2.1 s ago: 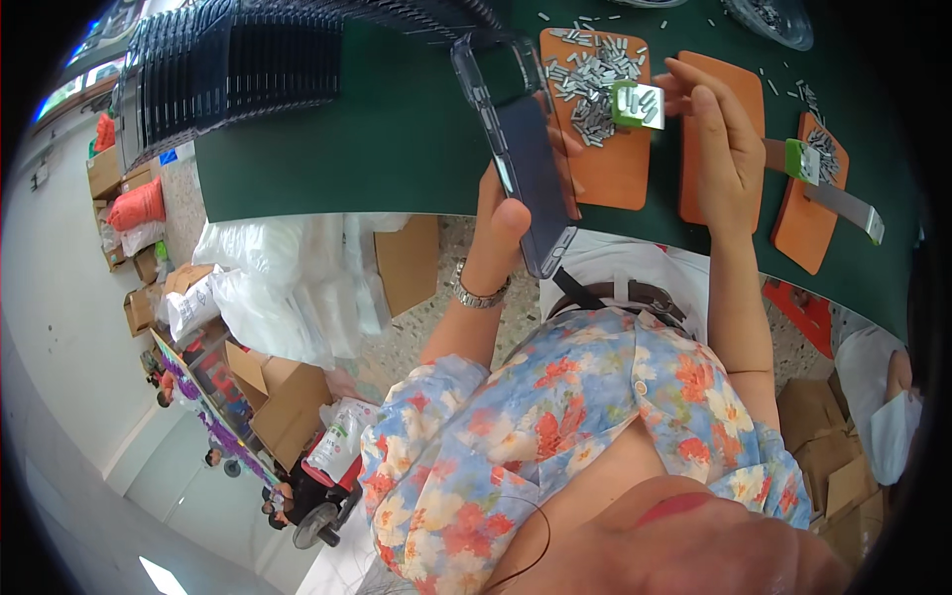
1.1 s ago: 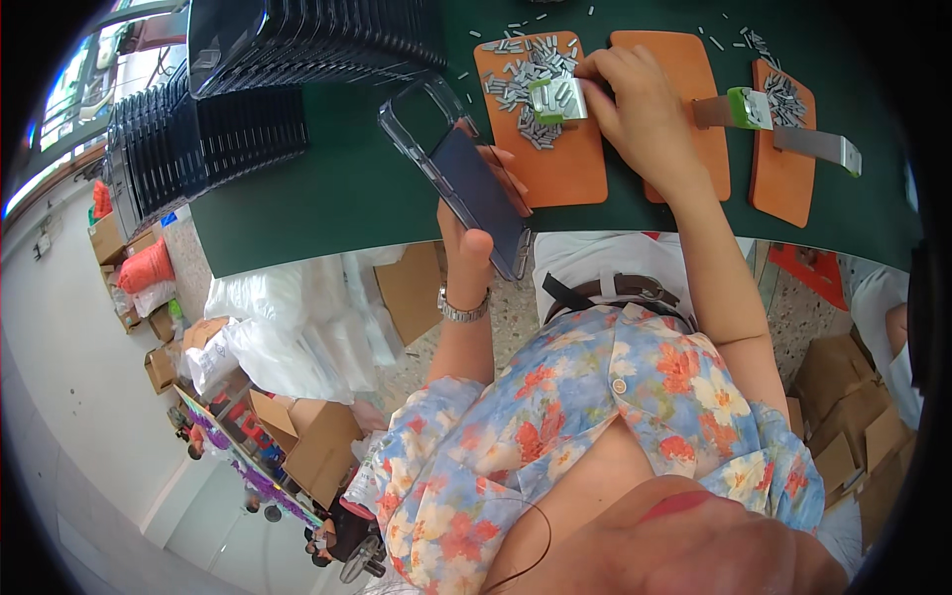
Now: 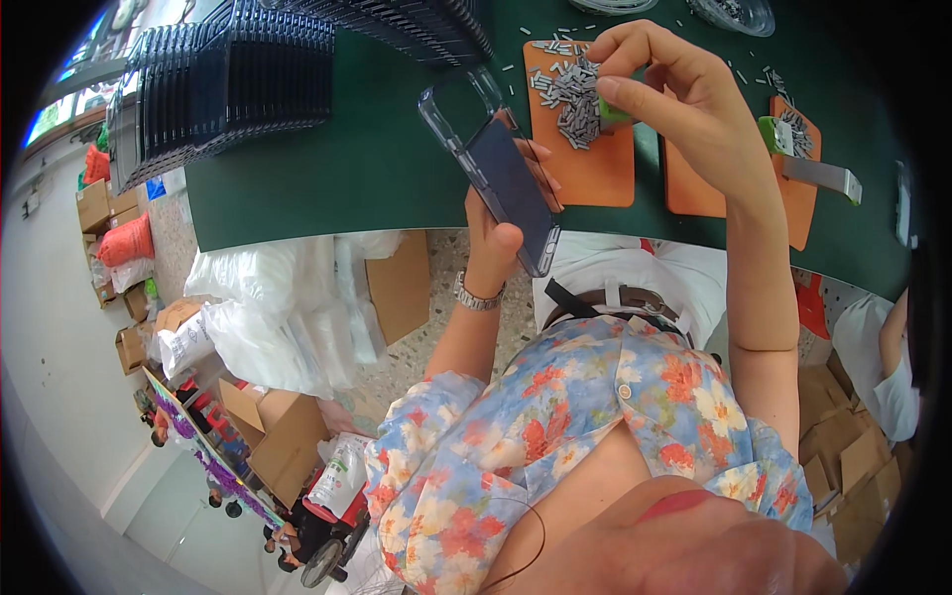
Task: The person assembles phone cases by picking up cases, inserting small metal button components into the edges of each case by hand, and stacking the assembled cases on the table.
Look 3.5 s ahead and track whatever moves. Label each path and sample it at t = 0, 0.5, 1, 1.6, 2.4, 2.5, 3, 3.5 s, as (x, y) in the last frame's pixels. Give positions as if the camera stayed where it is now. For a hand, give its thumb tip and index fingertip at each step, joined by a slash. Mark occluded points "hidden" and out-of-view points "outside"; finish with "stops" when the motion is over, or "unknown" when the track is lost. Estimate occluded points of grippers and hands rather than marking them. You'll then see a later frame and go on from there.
clear dark-blue phone case: (492, 168) (596, 131) (596, 131) (603, 128) (563, 148) (582, 173) (494, 187) (401, 133)
left hand: (502, 242)/(516, 125) (637, 172)/(584, 99) (636, 146)/(585, 97) (653, 198)/(640, 178) (655, 274)/(547, 152) (680, 307)/(586, 172) (622, 301)/(509, 223) (524, 166)/(437, 131)
right hand: (611, 88)/(613, 89) (648, 54)/(633, 56) (615, 49)/(643, 64) (643, 94)/(684, 137) (728, 246)/(695, 237) (702, 270)/(682, 267) (709, 362)/(690, 345) unknown

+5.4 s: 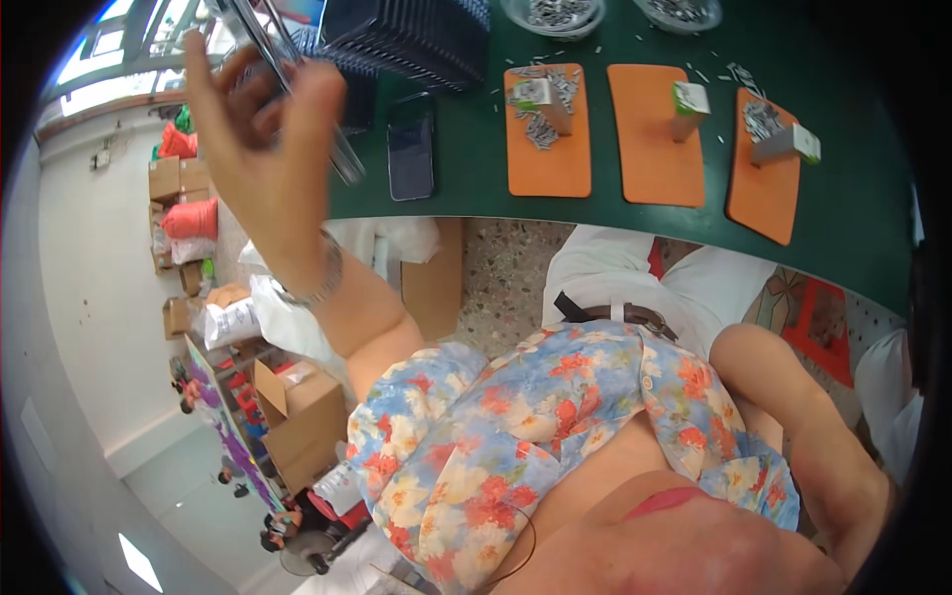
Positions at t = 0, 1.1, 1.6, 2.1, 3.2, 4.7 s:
clear dark-blue phone case: (283, 77) (483, 130) (484, 130) (492, 127) (496, 136) (452, 133)
left hand: (344, 83)/(212, 54) (490, 163)/(478, 111) (489, 159)/(480, 113) (497, 148)/(488, 108) (495, 137)/(511, 129) (451, 153)/(469, 117)

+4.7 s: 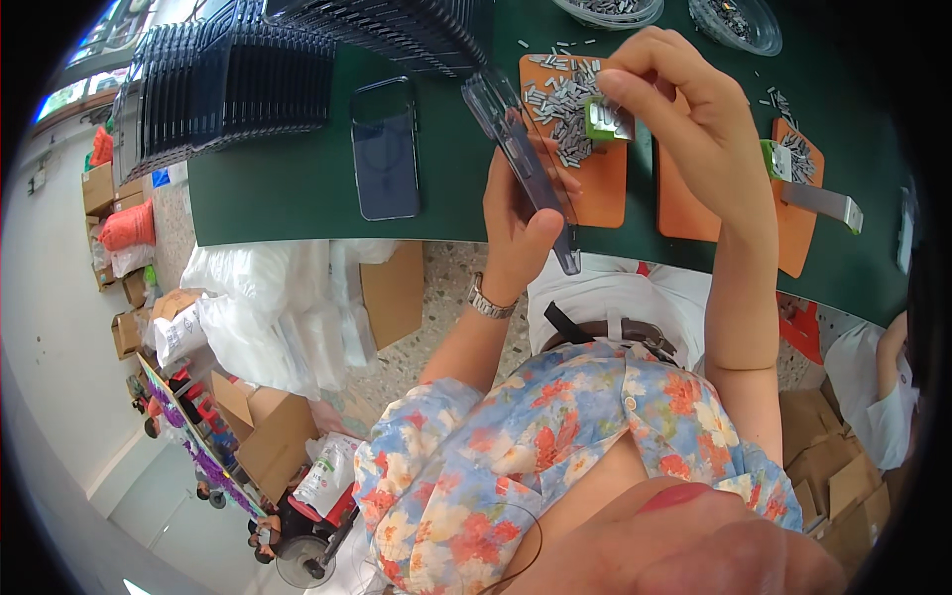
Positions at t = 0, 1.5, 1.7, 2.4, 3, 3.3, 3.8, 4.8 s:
clear dark-blue phone case: (524, 167) (589, 139) (590, 137) (647, 277) (796, 182) (812, 173) (820, 180) (766, 207)
left hand: (549, 220)/(532, 132) (611, 165)/(581, 118) (612, 164)/(583, 120) (691, 368)/(648, 214) (830, 291)/(770, 120) (831, 283)/(797, 127) (826, 282)/(802, 135) (786, 271)/(755, 166)
right hand: (616, 83)/(619, 85) (599, 63)/(639, 83) (608, 61)/(639, 82) (778, 236)/(781, 231) (835, 164)/(824, 151) (830, 162)/(820, 152) (824, 164)/(818, 160) (825, 168)/(822, 167)

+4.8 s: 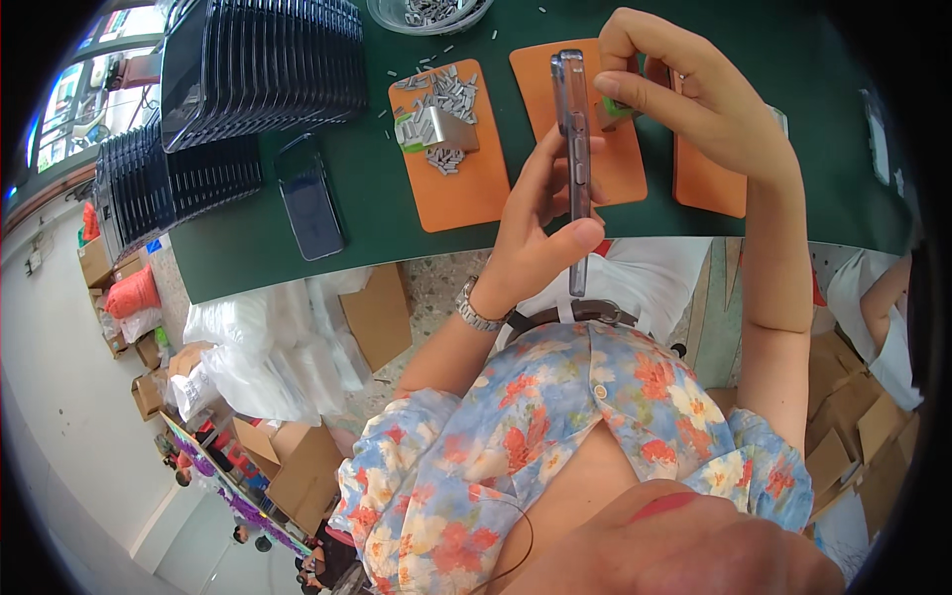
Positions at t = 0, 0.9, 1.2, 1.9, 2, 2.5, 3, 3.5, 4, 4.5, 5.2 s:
clear dark-blue phone case: (574, 164) (628, 171) (630, 234) (754, 244) (746, 232) (728, 175) (734, 192) (729, 192) (729, 188) (728, 191) (719, 202)
small metal button: hidden hidden hidden hidden hidden hidden (857, 219) (857, 231) (840, 158) (827, 163) (794, 135)
left hand: (604, 230)/(569, 121) (665, 205)/(598, 132) (685, 324)/(629, 154) (760, 313)/(743, 211) (767, 304)/(748, 203) (752, 253)/(719, 141) (757, 263)/(725, 153) (752, 263)/(722, 153) (747, 265)/(735, 181) (741, 268)/(728, 170) (732, 278)/(719, 169)
right hand: (618, 79)/(624, 80) (623, 57)/(671, 84) (798, 214)/(793, 190) (823, 203)/(807, 185) (817, 168)/(808, 157) (779, 133)/(777, 128) (860, 222)/(867, 212) (861, 235)/(870, 227) (847, 165)/(832, 149) (836, 149)/(824, 148) (802, 118)/(793, 132)

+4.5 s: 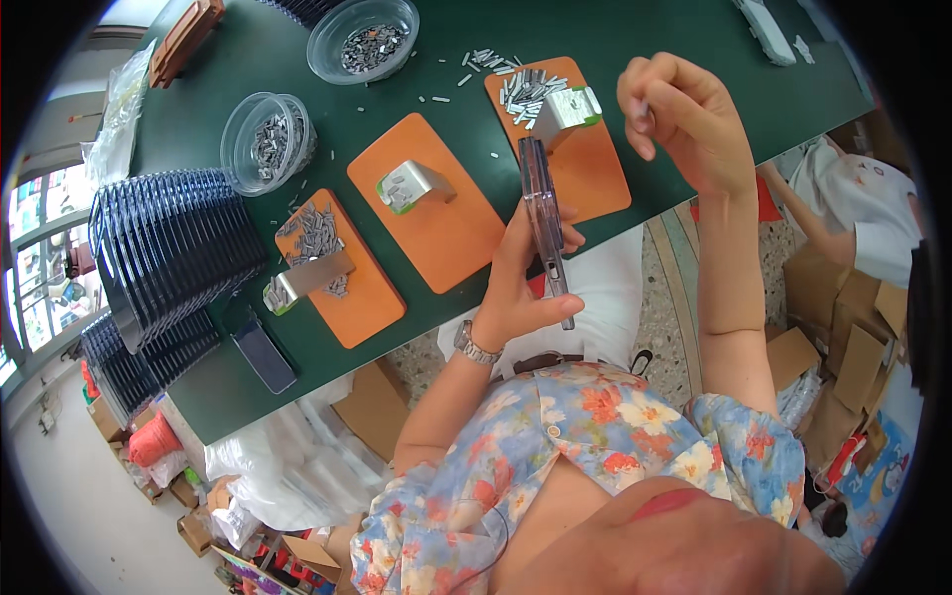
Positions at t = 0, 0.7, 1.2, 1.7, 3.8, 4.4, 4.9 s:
clear dark-blue phone case: (544, 223) (536, 232) (568, 254) (598, 256) (642, 224) (304, 387) (245, 354)
small metal button: (649, 115) (582, 113) hidden hidden hidden hidden hidden
left hand: (582, 308)/(548, 191) (576, 323)/(534, 198) (648, 345)/(623, 234) (701, 333)/(662, 224) (658, 380)/(679, 264) (353, 456)/(264, 455) (258, 371)/(207, 383)
right hand: (654, 86)/(636, 98) (577, 85)/(583, 108) (651, 93)/(643, 93) (697, 108)/(681, 102) (740, 122)/(699, 141) (462, 420)/(422, 396) (687, 163)/(660, 154)

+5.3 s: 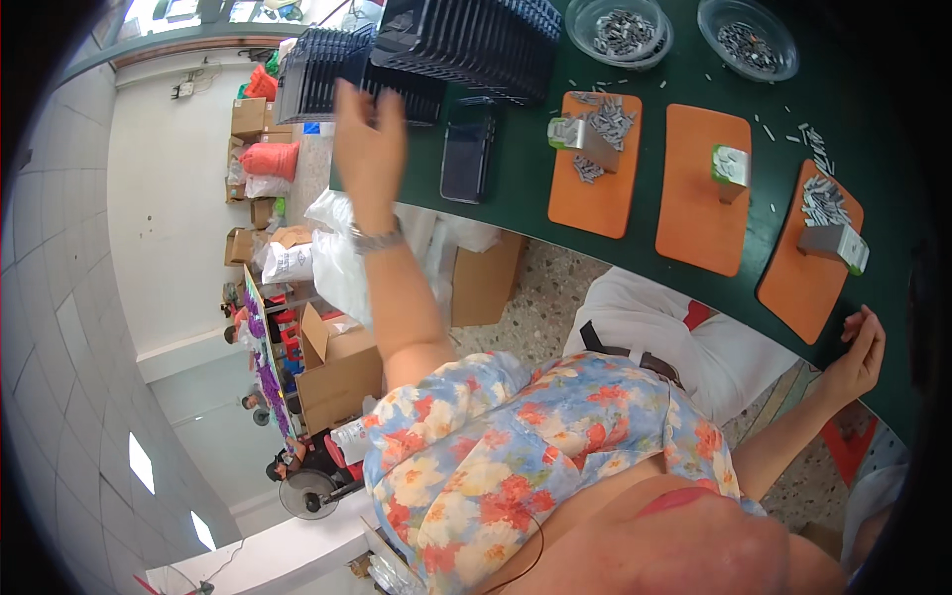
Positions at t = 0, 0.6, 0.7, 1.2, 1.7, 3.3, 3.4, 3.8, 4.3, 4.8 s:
clear dark-blue phone case: hidden outside outside (690, 220) (713, 298) hidden (712, 278) (736, 306) (829, 340) (839, 260)
small metal button: hidden hidden hidden hidden (863, 321) (839, 216) (839, 216) hidden hidden hidden
left hand: (411, 100)/(354, 89) outside outside (678, 317)/(662, 160) (689, 344)/(718, 258) unknown
right hand: (868, 322)/(861, 305) (860, 283)/(859, 275) (854, 273)/(856, 266) (832, 236)/(840, 224) (872, 326)/(865, 312) (837, 229)/(843, 222) (838, 229)/(844, 222) (849, 258)/(856, 248) (891, 285)/(876, 319) (847, 163)/(854, 192)

